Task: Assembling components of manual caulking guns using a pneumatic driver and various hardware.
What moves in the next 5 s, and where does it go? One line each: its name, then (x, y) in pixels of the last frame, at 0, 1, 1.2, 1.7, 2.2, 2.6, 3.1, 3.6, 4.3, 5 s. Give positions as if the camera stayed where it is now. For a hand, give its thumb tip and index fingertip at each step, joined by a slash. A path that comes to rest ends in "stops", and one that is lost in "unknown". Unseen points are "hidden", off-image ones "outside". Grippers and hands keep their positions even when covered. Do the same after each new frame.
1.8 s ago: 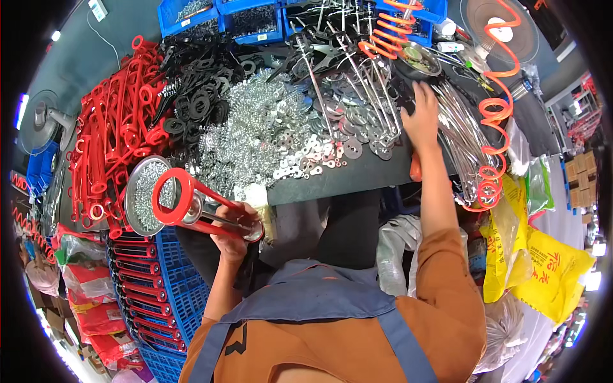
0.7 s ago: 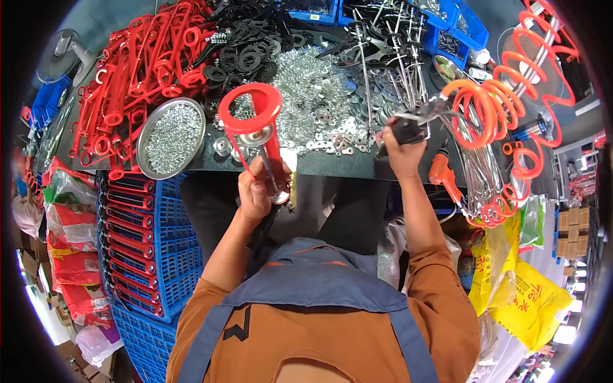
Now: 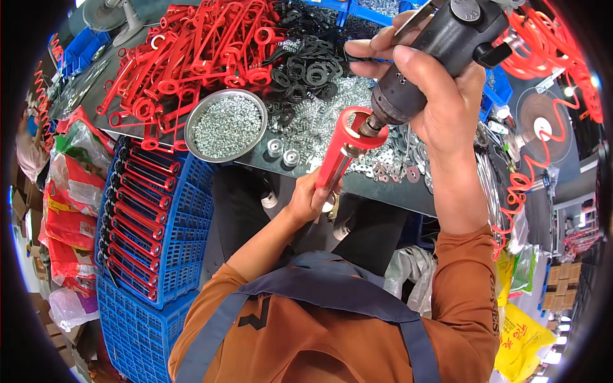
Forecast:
assembled red caulking gun: (341, 161) (342, 151) (343, 147) (347, 152) (346, 154) (338, 160) (334, 154) (287, 174) (185, 274) (111, 278)
black pneumatic driver: (436, 53) (500, 89) (444, 52) (433, 58) (428, 56) (411, 62) (467, 121) (460, 172) stops
left hand: (325, 187)/(337, 183) (342, 168)/(341, 151) (349, 164)/(350, 146) (350, 168)/(352, 150) (349, 169)/(351, 151) (343, 169)/(345, 154) (335, 180)/(337, 167) (226, 138)/(250, 131) (194, 277)/(181, 262) (120, 269)/(112, 286)
right hand: (403, 51)/(394, 27) (513, 65)/(499, 43) (418, 38)/(406, 19) (412, 47)/(401, 28) (401, 49)/(386, 27) (373, 44)/(368, 27) (452, 120)/(456, 117) (335, 210)/(347, 167) (255, 251)/(221, 227) (278, 259)/(268, 244)

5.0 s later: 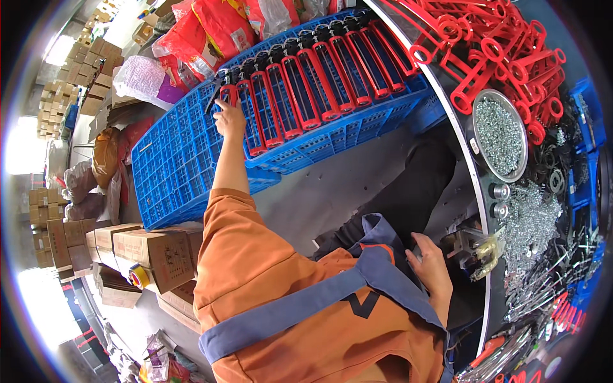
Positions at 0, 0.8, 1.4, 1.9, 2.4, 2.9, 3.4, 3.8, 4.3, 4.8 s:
assembled red caulking gun: (230, 99) (241, 125) stops
black gun handle with steel rod: hidden hidden (561, 253) (567, 246) (491, 253) (464, 265) (460, 272) (468, 267) (463, 264) (452, 266)
black flat ring: hidden hidden hidden hidden hidden hidden hidden (509, 247) (467, 244) (461, 242)
left hand: (240, 98)/(214, 102) (230, 114)/(219, 111) (429, 176)/(441, 178) (447, 237)/(460, 242) (492, 282)/(529, 268) (462, 272)/(489, 255) (460, 273)/(490, 260) (456, 255)/(485, 256) (470, 253)/(487, 254) (470, 257)/(482, 256)
right hand: (408, 253)/(413, 235) (407, 248)/(411, 233) (543, 285)/(542, 291) (548, 260)/(549, 261) (455, 278)/(462, 274) (513, 277)/(515, 275) (526, 245)/(529, 244) (525, 270)/(524, 269) (477, 273)/(484, 267) (478, 267)/(487, 266)

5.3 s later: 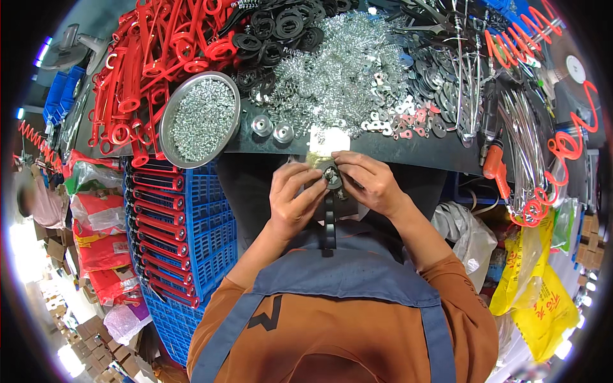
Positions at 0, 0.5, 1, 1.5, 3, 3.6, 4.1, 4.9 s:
orange pneumatic screwdriver: (494, 163) (494, 163) (494, 163) (494, 163) (494, 163) (494, 163) (494, 163) (517, 177)
black gun handle with steel rod: (329, 209) (321, 205) (339, 197) (339, 197) (320, 224) stops
red caulking gun frame: hidden hidden hidden (142, 83) (326, 131) (330, 124) (308, 124) (294, 124)
black flat ring: (331, 177) (324, 172) (341, 162) (341, 162) hidden hidden hidden hidden
round metal disc: hidden hidden hidden hidden (345, 181) (330, 181) (336, 179) (328, 183)
left hand: (324, 190)/(324, 183) (318, 190)/(321, 184) (169, 139)/(160, 136) (149, 75)/(135, 87) (335, 193)/(324, 152) (335, 193)/(316, 165) (334, 196)/(323, 173) (200, 102)/(200, 101)
right hand: (342, 176)/(342, 169) (358, 170)/(358, 161) (449, 124)/(450, 124) unknown

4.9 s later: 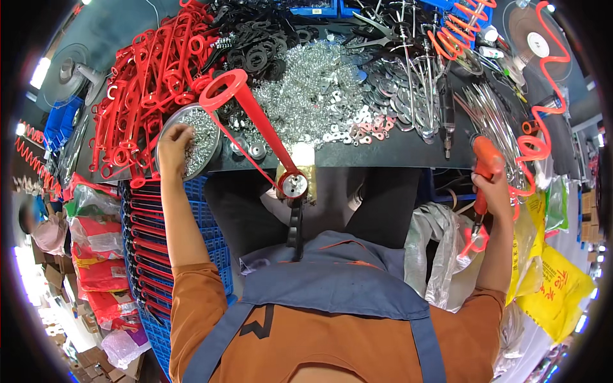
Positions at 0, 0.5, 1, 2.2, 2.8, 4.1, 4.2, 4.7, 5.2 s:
orange pneumatic screwdriver: (487, 161) (406, 177) (359, 196) (372, 171) (305, 144) (356, 156) (376, 179) (364, 187) (343, 216)
black gun handle with steel rod: (295, 218) (295, 218) (295, 218) (301, 231) (305, 231) (302, 232) (300, 231) (291, 232) hidden
red caulking gun frame: (257, 134) (257, 134) (257, 134) (267, 127) (311, 151) (295, 135) (289, 133) (277, 142) (307, 188)
round metal disc: (294, 185) (294, 185) (294, 185) (302, 183) hidden (307, 185) (305, 184) (300, 181) hidden
small silver screw: hidden hidden (272, 200) (304, 174) hidden hidden hidden hidden hidden
left hand: (190, 129)/(190, 129) (186, 138)/(195, 133) (253, 191)/(264, 194) (301, 208)/(301, 198) (303, 208)/(307, 199) (300, 204)/(304, 194) (297, 210)/(298, 200) (298, 189)/(284, 163) (304, 203)/(300, 170)
right hand: (474, 181)/(476, 164) (402, 213)/(378, 182) (348, 235)/(334, 208) (368, 207)/(357, 180) (327, 170)/(322, 170) (377, 193)/(355, 174) (388, 213)/(368, 188) (361, 219)/(347, 193) (355, 241)/(345, 219)

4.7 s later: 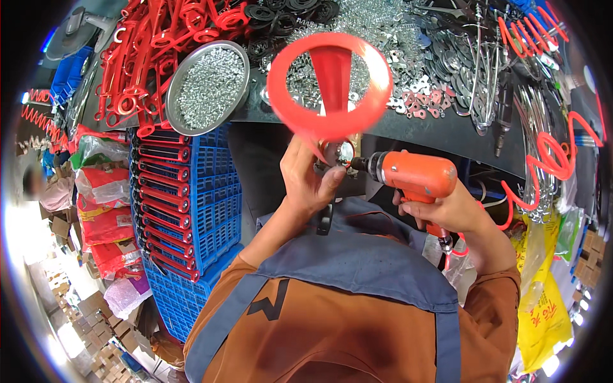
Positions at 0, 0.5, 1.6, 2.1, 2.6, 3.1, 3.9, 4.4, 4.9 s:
orange pneumatic screwdriver: (417, 175) (385, 200) (440, 218) (423, 231) (407, 234) (412, 234) (425, 182) (403, 162) (378, 150)
black gun handle with steel rod: (326, 213) hidden (313, 198) (313, 198) (313, 198) (313, 198) (331, 202) (335, 203) (337, 202)
red caulking gun frame: (330, 105) (364, 180) (371, 102) (371, 102) (371, 102) (371, 102) (384, 103) (401, 111) (390, 98)
small silver screw: hidden hidden (305, 175) (321, 183) (314, 193) (315, 192) hidden hidden hidden
left hand: (343, 165)/(325, 125) (346, 181)/(341, 135) (298, 168)/(306, 164) (305, 178)/(315, 178) (301, 183)/(317, 190) (303, 180)/(315, 195) (345, 168)/(327, 135) (352, 165)/(333, 132) (352, 163)/(335, 132)
right hand: (405, 210)/(395, 175) (393, 232)/(388, 205) (417, 240)/(417, 216) (393, 255)/(389, 233) (381, 259)/(377, 231) (385, 258)/(381, 232) (405, 214)/(403, 181) (403, 197)/(389, 166) (388, 195)/(378, 164)

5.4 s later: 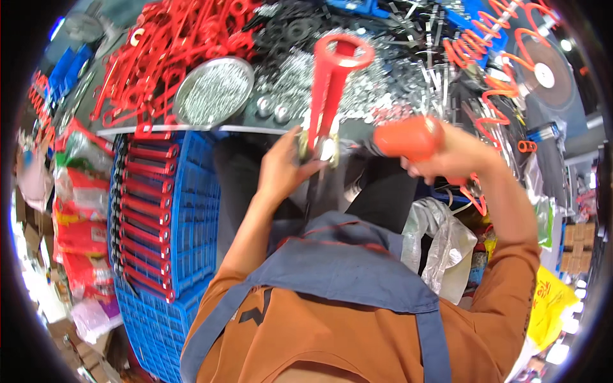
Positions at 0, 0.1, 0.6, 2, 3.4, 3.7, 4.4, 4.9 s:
black pneumatic driver: (454, 112) (454, 112) (454, 112) (454, 112) (454, 112) (454, 112) (474, 96) (427, 101)
orange pneumatic screwdriver: (407, 139) (448, 153) (471, 149) stops
black gun handle with steel rod: (314, 190) (310, 180) (307, 178) (266, 220) (308, 190) (308, 189) (304, 179) (302, 182)
red caulking gun frame: (330, 91) (318, 101) (309, 101) (234, 152) (310, 109) (305, 102) (286, 115) (285, 112)
round metal disc: (327, 149) (318, 151) hidden (271, 189) (319, 159) (321, 158) (310, 148) (311, 150)
left hand: (315, 160)/(294, 129) (254, 133)/(236, 112) (304, 132)/(321, 104) (221, 176)/(259, 149) (301, 133)/(320, 117) (303, 130)/(321, 118) (304, 132)/(309, 110) (319, 122)/(315, 110)
right hand: (418, 171)/(405, 156) (453, 174)/(445, 160) (442, 155)/(442, 139) (278, 129)/(287, 114) (342, 100)/(340, 90) (322, 95)/(317, 73) (460, 99)/(464, 98) (411, 97)/(416, 90)

